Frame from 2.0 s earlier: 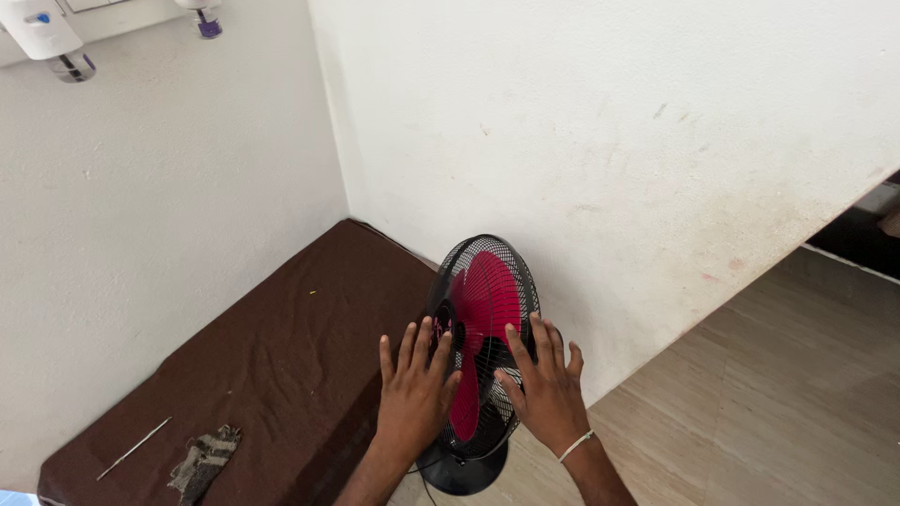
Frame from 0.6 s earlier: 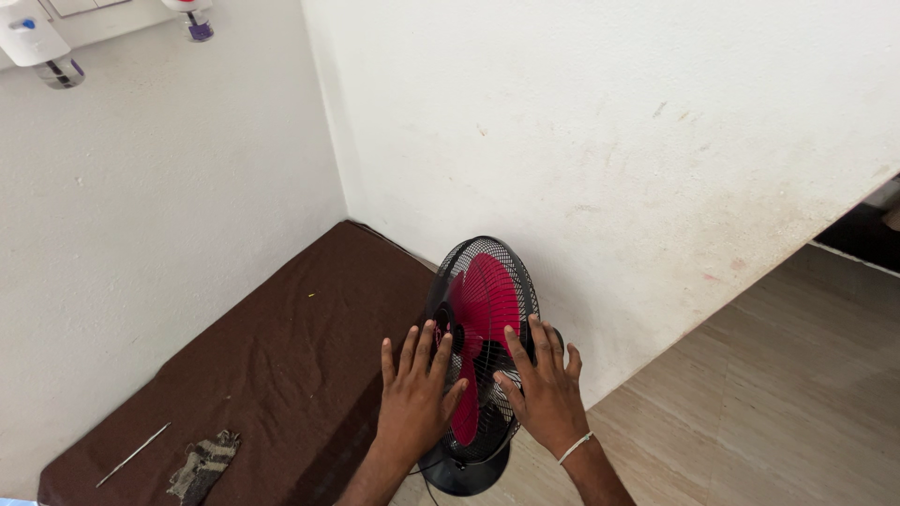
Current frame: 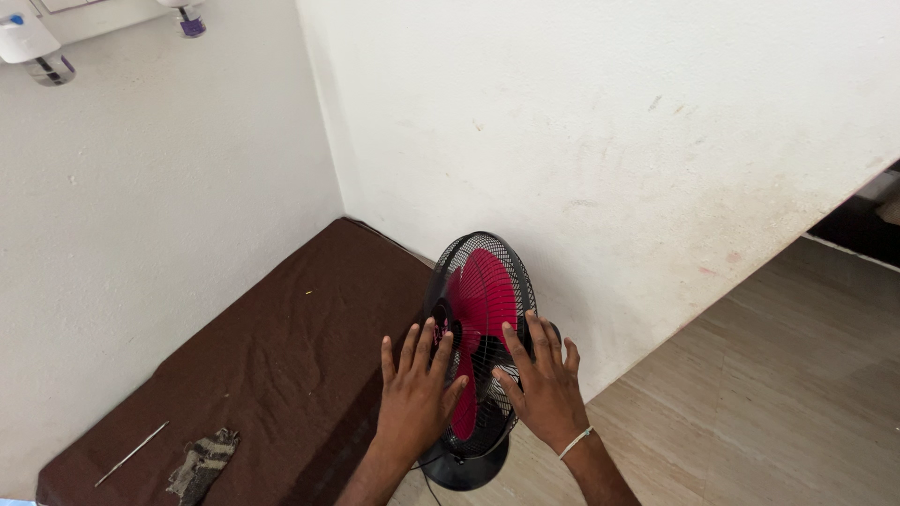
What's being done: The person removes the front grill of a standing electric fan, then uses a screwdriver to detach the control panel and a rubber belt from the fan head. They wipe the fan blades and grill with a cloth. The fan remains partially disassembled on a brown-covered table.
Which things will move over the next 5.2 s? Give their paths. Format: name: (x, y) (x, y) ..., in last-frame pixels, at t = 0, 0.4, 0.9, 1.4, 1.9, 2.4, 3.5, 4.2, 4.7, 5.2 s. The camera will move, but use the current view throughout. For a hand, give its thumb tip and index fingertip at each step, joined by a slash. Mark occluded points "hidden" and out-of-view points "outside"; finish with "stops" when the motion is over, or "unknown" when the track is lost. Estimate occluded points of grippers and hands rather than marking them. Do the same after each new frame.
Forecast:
black fan head with pink blades: (475, 339) (475, 339) (475, 339) (477, 334) (479, 323) (484, 335) (479, 360) (482, 368) (461, 372) (461, 372)
thin metal screwdriver: (131, 454) (131, 454) (131, 454) (131, 454) (131, 454) (131, 454) (131, 454) (131, 454) (131, 454) (116, 469)
left hand: (464, 380)/(446, 335) (465, 379)/(449, 337) (479, 386)/(463, 349) (519, 418)/(490, 349) (521, 406)/(485, 347) (554, 424)/(492, 374) (449, 407)/(412, 371) (397, 399)/(388, 386) (301, 451)/(301, 449) (122, 454)/(96, 454)
right hand: (494, 372)/(506, 325) (493, 373)/(506, 327) (521, 351)/(553, 311) (521, 357)/(546, 317) (531, 365)/(531, 325) (539, 308)/(525, 282) (533, 342)/(556, 292) (538, 393)/(575, 333) (437, 410)/(429, 388) (292, 455)/(284, 447)

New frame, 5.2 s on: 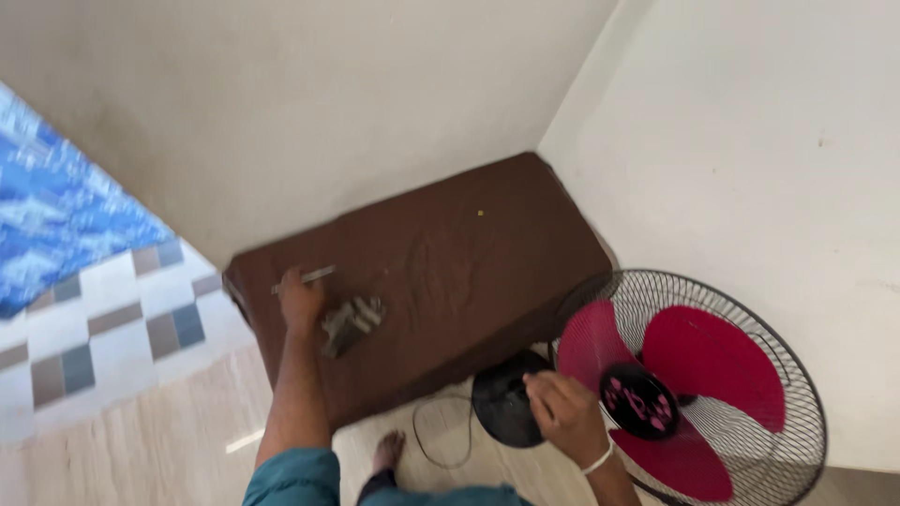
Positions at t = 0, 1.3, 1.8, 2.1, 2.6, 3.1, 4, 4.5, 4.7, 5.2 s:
black fan head with pink blades: (678, 391) (693, 386) (695, 387) (698, 383) (710, 389) (724, 400) (717, 421) (762, 451) (776, 455) (786, 460)
thin metal screwdriver: (305, 278) (585, 432) (612, 490) outside (636, 423) (689, 479) (676, 487) outside outside outside
left hand: (319, 271)/(298, 258) (585, 452)/(591, 453) outside outside (647, 455)/(650, 455) outside outside outside outside outside
right hand: (531, 389)/(528, 379) (778, 490)/(869, 471) (787, 495)/(871, 468) (760, 486)/(873, 473) outside/(849, 461) outside/(860, 451) (820, 485)/(830, 405) (876, 488)/(873, 405) (893, 496)/(887, 414) outside/(847, 499)

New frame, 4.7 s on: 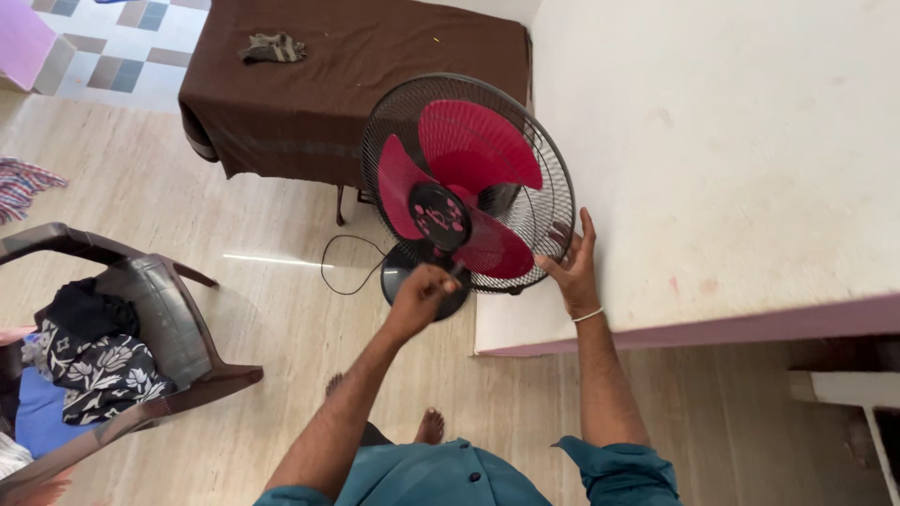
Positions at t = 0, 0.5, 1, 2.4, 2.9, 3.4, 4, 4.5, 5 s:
black fan head with pink blades: (464, 188) (465, 188) (465, 188) (484, 181) (483, 183) (476, 181) (479, 183) stops
thin metal screwdriver: (450, 280) (495, 323) (490, 312) (507, 299) (502, 300) (511, 295) stops
left hand: (453, 285)/(451, 284) (491, 333)/(495, 332) (493, 315)/(494, 315) (516, 297)/(520, 294) (515, 297)/(517, 291) (518, 294)/(516, 289) (515, 299)/(518, 293) stops
right hand: (537, 259)/(582, 210) (531, 317)/(531, 307) (562, 294)/(570, 273) (547, 277)/(552, 255) (536, 291)/(537, 275) (535, 287)/(532, 289) stops

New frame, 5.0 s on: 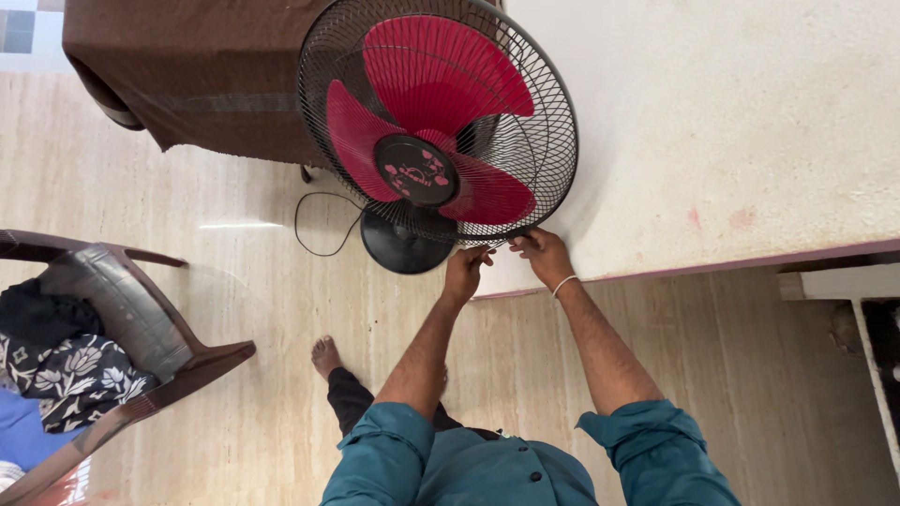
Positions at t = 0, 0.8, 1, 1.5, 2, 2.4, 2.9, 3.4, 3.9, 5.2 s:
black fan head with pink blades: (435, 126) (434, 131) (443, 152) (457, 151) (454, 137) (448, 115) (450, 132) (461, 113) (470, 88) outside
thin metal screwdriver: (484, 253) (333, 209) (243, 101) (270, 44) outside outside outside outside outside outside
left hand: (482, 254)/(491, 244) (338, 198)/(343, 211) (279, 100)/(271, 104) (297, 73)/(285, 12) (318, 50)/(309, 3) (322, 22)/outside (339, 27)/outside (316, 1)/outside outside outside
right hand: (517, 239)/(512, 236) (502, 252)/(500, 235) (449, 252)/(455, 241) (430, 207)/(442, 199) (429, 197)/(443, 190) (420, 190)/(436, 183) (425, 184)/(442, 176) (434, 174)/(451, 165) (431, 152)/(446, 134) outside

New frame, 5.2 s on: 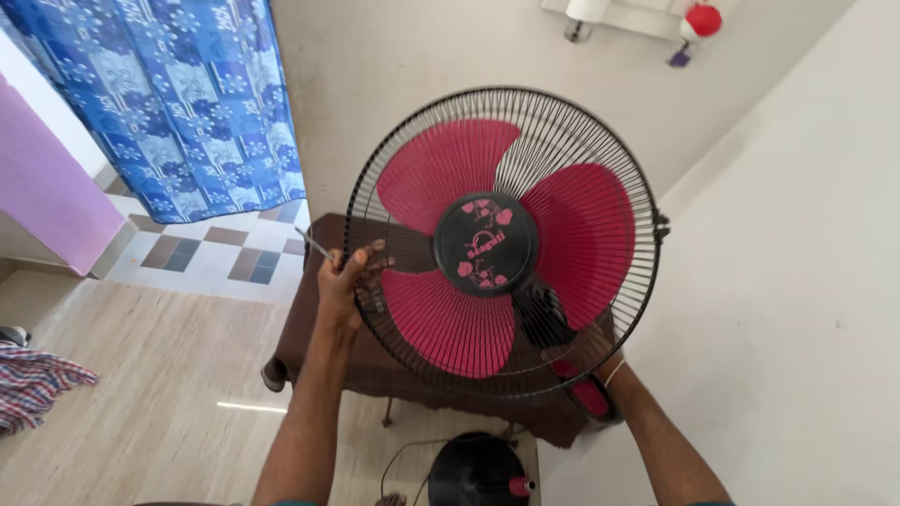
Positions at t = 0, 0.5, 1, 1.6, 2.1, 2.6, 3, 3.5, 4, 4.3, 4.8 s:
black fan head with pink blades: (498, 245) (446, 248) (439, 242) (450, 240) (462, 228) (466, 226) (466, 226) (468, 211) (460, 202) (463, 197) (460, 217)
thin metal screwdriver: (318, 246) (309, 264) (318, 274) (338, 274) (355, 257) (367, 239) (373, 243) (378, 243) (376, 236) (380, 232) (374, 245)
left hand: (363, 249)/(345, 257) (342, 252)/(329, 267) (349, 258)/(340, 276) (370, 258)/(363, 275) (399, 241)/(377, 257) (411, 227)/(392, 241) (418, 228)/(402, 239) (413, 232)/(410, 246) (411, 225)/(404, 241) (406, 225)/(405, 244) (399, 234)/(401, 255)
right hand: (543, 342)/(548, 306) (513, 334)/(514, 300) (514, 317)/(506, 293) (526, 305)/(533, 292) (547, 296)/(545, 285) (548, 297)/(545, 283) (541, 300)/(539, 276) (536, 288)/(548, 265) (478, 343)/(496, 320) (512, 333)/(535, 306) (528, 306)/(551, 286)

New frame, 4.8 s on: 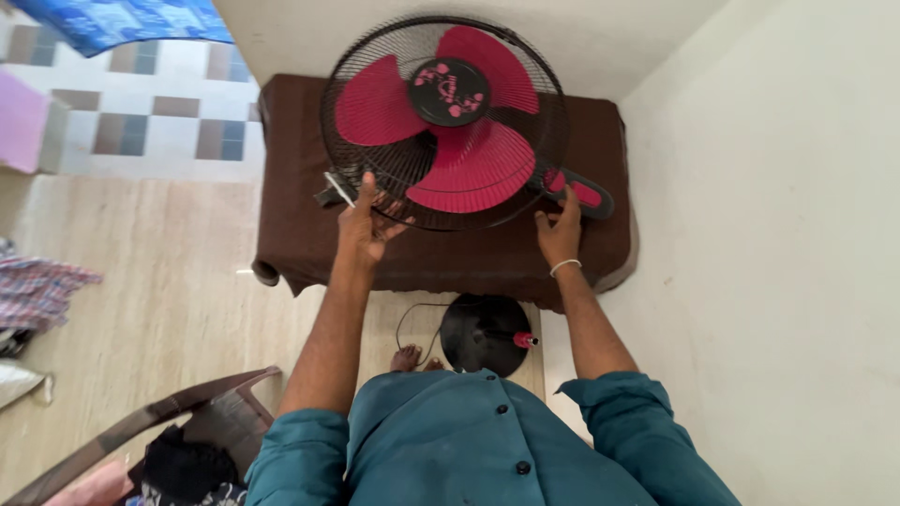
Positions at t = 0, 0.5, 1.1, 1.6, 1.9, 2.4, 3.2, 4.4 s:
black fan head with pink blades: (446, 119) (448, 122) (433, 133) (433, 123) (442, 121) (426, 117) (433, 120) (413, 117)
thin metal screwdriver: (342, 191) (338, 195) (297, 179) (276, 128) (268, 116) (252, 117) (264, 124) (224, 129)
left hand: (368, 175)/(379, 191) (362, 181)/(373, 196) (318, 180)/(340, 191) (321, 127)/(293, 148) (313, 121)/(286, 143) (299, 118)/(270, 145) (309, 119)/(281, 146) (235, 123)/(266, 134)
right hand: (538, 213)/(566, 185) (561, 196)/(568, 178) (513, 192)/(534, 177) (513, 198)/(537, 186) (515, 210)/(543, 178) (526, 197)/(534, 175) (534, 190)/(536, 167) (559, 190)/(566, 177)

